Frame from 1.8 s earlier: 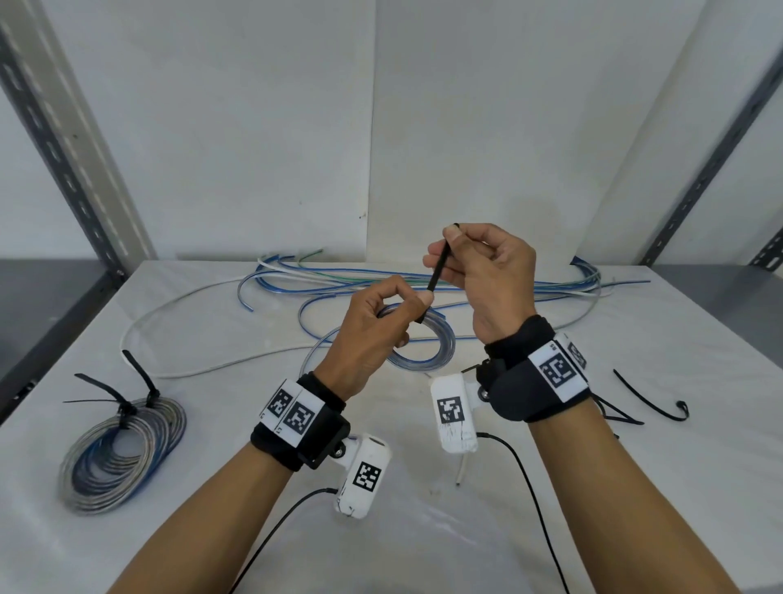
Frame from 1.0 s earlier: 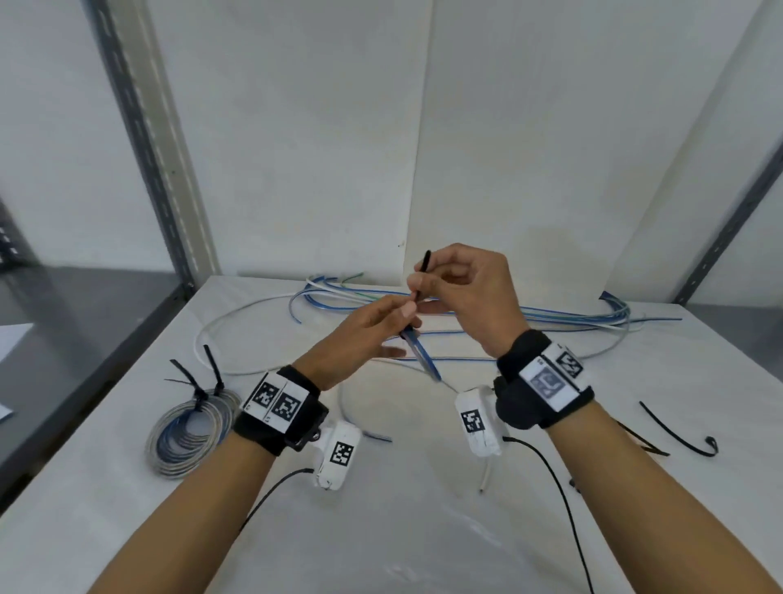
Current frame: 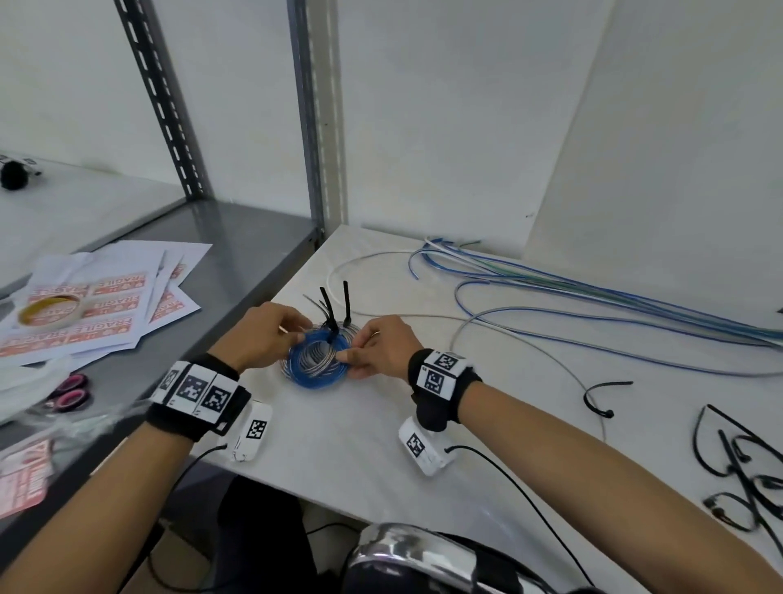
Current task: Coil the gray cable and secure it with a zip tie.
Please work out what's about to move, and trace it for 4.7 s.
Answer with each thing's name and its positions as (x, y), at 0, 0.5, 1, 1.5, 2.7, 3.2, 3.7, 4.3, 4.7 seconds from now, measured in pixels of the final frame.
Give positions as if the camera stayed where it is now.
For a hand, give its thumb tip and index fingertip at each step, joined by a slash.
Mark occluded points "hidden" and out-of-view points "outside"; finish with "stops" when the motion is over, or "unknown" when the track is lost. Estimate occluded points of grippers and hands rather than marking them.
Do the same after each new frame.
gray-blue cable coil: (317, 359) (332, 361) stops
black zip tie: (329, 320) (336, 338) stops
gray-blue cable: (461, 328) (471, 344) (536, 308) (605, 241) (575, 246) (579, 260) (583, 251) (583, 248) (588, 243)
left hand: (297, 333)/(305, 328) (359, 282)/(370, 271) (468, 326)/(462, 311) (532, 256)/(536, 253) (524, 250)/(531, 244) (534, 284)/(534, 290) (540, 256)/(545, 257) (543, 252)/(545, 259) (547, 248)/(550, 252)
right hand: (344, 358)/(359, 351) (461, 336)/(469, 334) (567, 342)/(566, 321) (615, 291)/(632, 268) (572, 266)/(557, 260) (560, 271)/(563, 251) (581, 250)/(577, 252) (583, 251)/(580, 243) (590, 250)/(583, 246)

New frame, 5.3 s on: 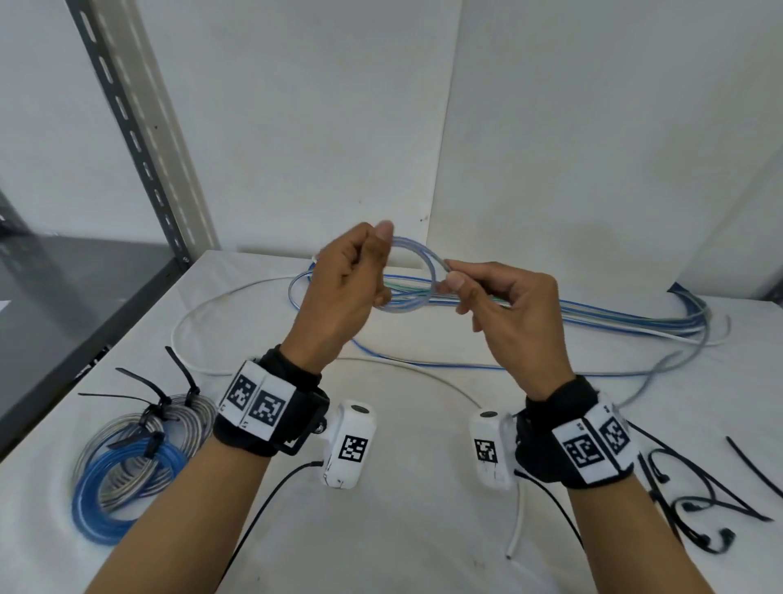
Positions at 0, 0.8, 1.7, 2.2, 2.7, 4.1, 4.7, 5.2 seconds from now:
gray-blue cable: (404, 274) (412, 288) (415, 283) (414, 326) (404, 268) (420, 281) (414, 276) (414, 278)
left hand: (384, 226)/(374, 273) (392, 238)/(380, 278) (395, 233)/(381, 275) (420, 270)/(407, 317) (358, 214)/(371, 263) (402, 246)/(407, 280) (390, 237)/(407, 267) (397, 234)/(404, 271)
right hand: (453, 274)/(446, 264) (457, 276)/(451, 264) (458, 274)/(452, 265) (436, 303)/(430, 293) (437, 281)/(442, 271) (460, 273)/(456, 254) stops

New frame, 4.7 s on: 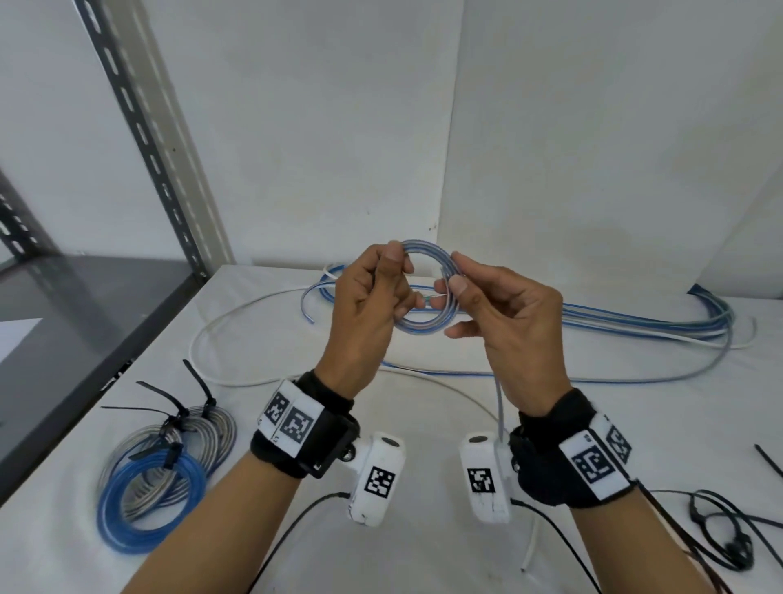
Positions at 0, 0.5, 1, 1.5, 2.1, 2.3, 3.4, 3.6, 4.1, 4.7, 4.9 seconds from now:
gray-blue cable: (420, 287) (419, 288) (435, 344) (426, 317) (434, 323) (430, 301) (433, 309) (432, 331) (438, 350) (431, 288) (444, 337)
left hand: (395, 249)/(413, 277) (402, 246)/(410, 282) (436, 316)/(425, 344) (423, 272)/(411, 312) (435, 286)/(428, 318) (418, 262)/(412, 298) (419, 265)/(421, 312) (423, 268)/(417, 313) (440, 298)/(427, 332) (388, 248)/(411, 278) (428, 269)/(432, 322)
right hand: (464, 282)/(459, 259) (465, 284)/(459, 261) (455, 319)/(442, 312) (456, 297)/(453, 279) (463, 298)/(455, 286) (475, 279)/(467, 264) (457, 296)/(448, 277) (461, 296)/(451, 281) (459, 309)/(450, 299) (470, 275)/(467, 247) (468, 300)/(453, 285)

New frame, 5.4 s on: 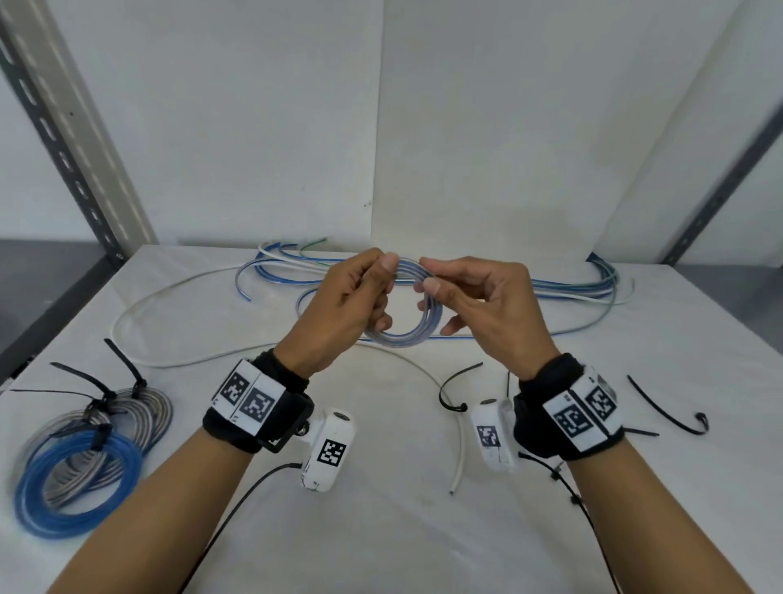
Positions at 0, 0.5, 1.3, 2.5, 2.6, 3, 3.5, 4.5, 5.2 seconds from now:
gray-blue cable: (401, 303) (409, 324) (373, 322) (327, 276) (328, 279) (327, 278) (332, 279) (388, 319) (380, 333)
black zip tie: (448, 387) (448, 387) (446, 366) (367, 264) (366, 268) (363, 267) (369, 266) (412, 260) (405, 274)
left hand: (393, 259)/(385, 292) (402, 265)/(408, 310) (386, 268)/(373, 304) (352, 238)/(356, 248) (354, 239)/(358, 249) (354, 239)/(358, 249) (357, 241)/(362, 252) (396, 279)/(406, 292) (399, 294)/(388, 313)
right hand: (431, 282)/(425, 265) (434, 304)/(433, 283) (465, 364)/(462, 359) (388, 249)/(373, 287) (381, 256)/(372, 295) (380, 259)/(370, 297) (387, 259)/(378, 296) (425, 212)/(419, 217) (415, 224)/(408, 229)

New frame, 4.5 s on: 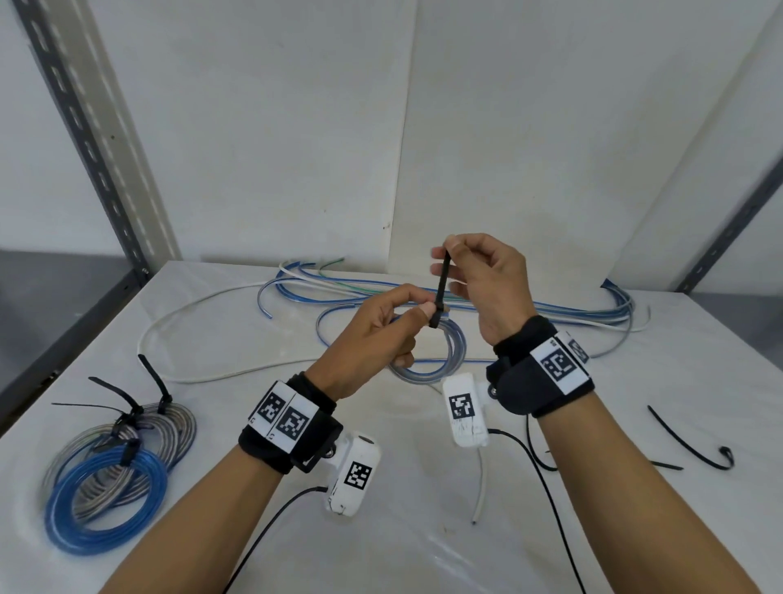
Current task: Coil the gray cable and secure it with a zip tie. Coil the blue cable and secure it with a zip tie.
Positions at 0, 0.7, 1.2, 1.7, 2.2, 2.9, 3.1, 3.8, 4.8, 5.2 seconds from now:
gray-blue cable: (427, 348) (419, 360) (347, 349) (202, 497) (194, 511) (275, 435) stops
black zip tie: (442, 288) (435, 301) (344, 291) (233, 384) (228, 418) hidden hidden (294, 426) stops
blue cable: (480, 360) (480, 360) (480, 360) (480, 360) (480, 360) (480, 360) (408, 336) (476, 217) (425, 264) (422, 278)
left hand: (424, 305)/(434, 318) (427, 319)/(416, 339) (349, 326)/(336, 304) (232, 397)/(248, 398) (192, 374)/(226, 373) (353, 343)/(360, 321) (388, 327)/(389, 314) (363, 198)/(361, 211) (380, 269)/(391, 267) (391, 311)/(392, 312)
right hand: (453, 240)/(447, 245) (443, 252)/(436, 256) (336, 262)/(346, 258) (198, 355)/(226, 347) (207, 384)/(238, 384) (386, 363)/(390, 360) (400, 327)/(403, 326) (545, 218)/(531, 233) (434, 284)/(425, 277) (409, 298)/(405, 241)

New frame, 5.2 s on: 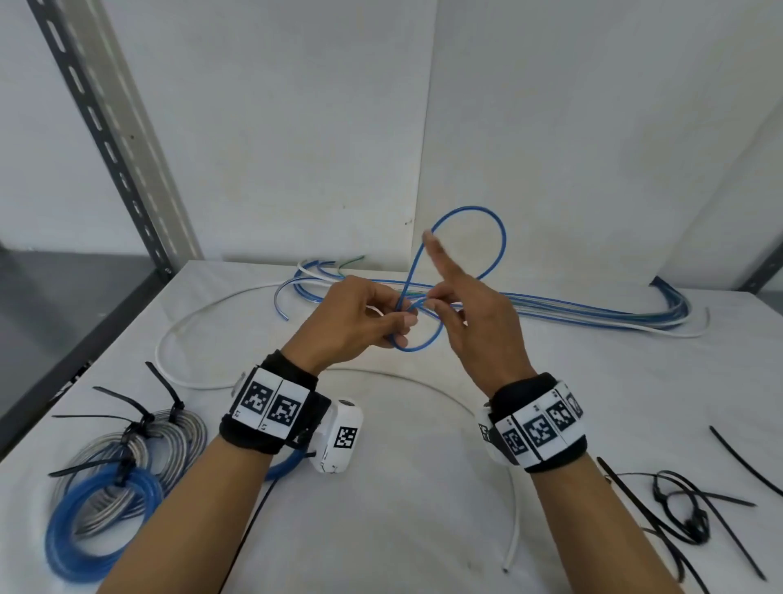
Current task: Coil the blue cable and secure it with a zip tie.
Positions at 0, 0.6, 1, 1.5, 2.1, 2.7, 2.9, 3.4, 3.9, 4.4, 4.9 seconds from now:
blue cable: (440, 288) (418, 306) (391, 339) hidden (375, 328) (380, 315) hidden (393, 311) hidden (363, 288) hidden
left hand: (409, 317)/(411, 318) (400, 292)/(404, 284) (412, 297)/(409, 324) (371, 241)/(376, 276) (398, 274)/(395, 311) (400, 265)/(395, 301) (382, 242)/(381, 281) (400, 267)/(395, 310) (388, 242)/(402, 273) (398, 289)/(409, 284) (392, 246)/(393, 296)
right hand: (430, 303)/(425, 240) (448, 275)/(448, 279) (420, 303)/(427, 310) (419, 287)/(419, 274) (427, 299)/(417, 288) (436, 290)/(426, 278) (444, 276)/(434, 265) (427, 293)/(420, 287) (442, 277)/(437, 267) (442, 276)/(439, 271) (437, 285)/(427, 271)

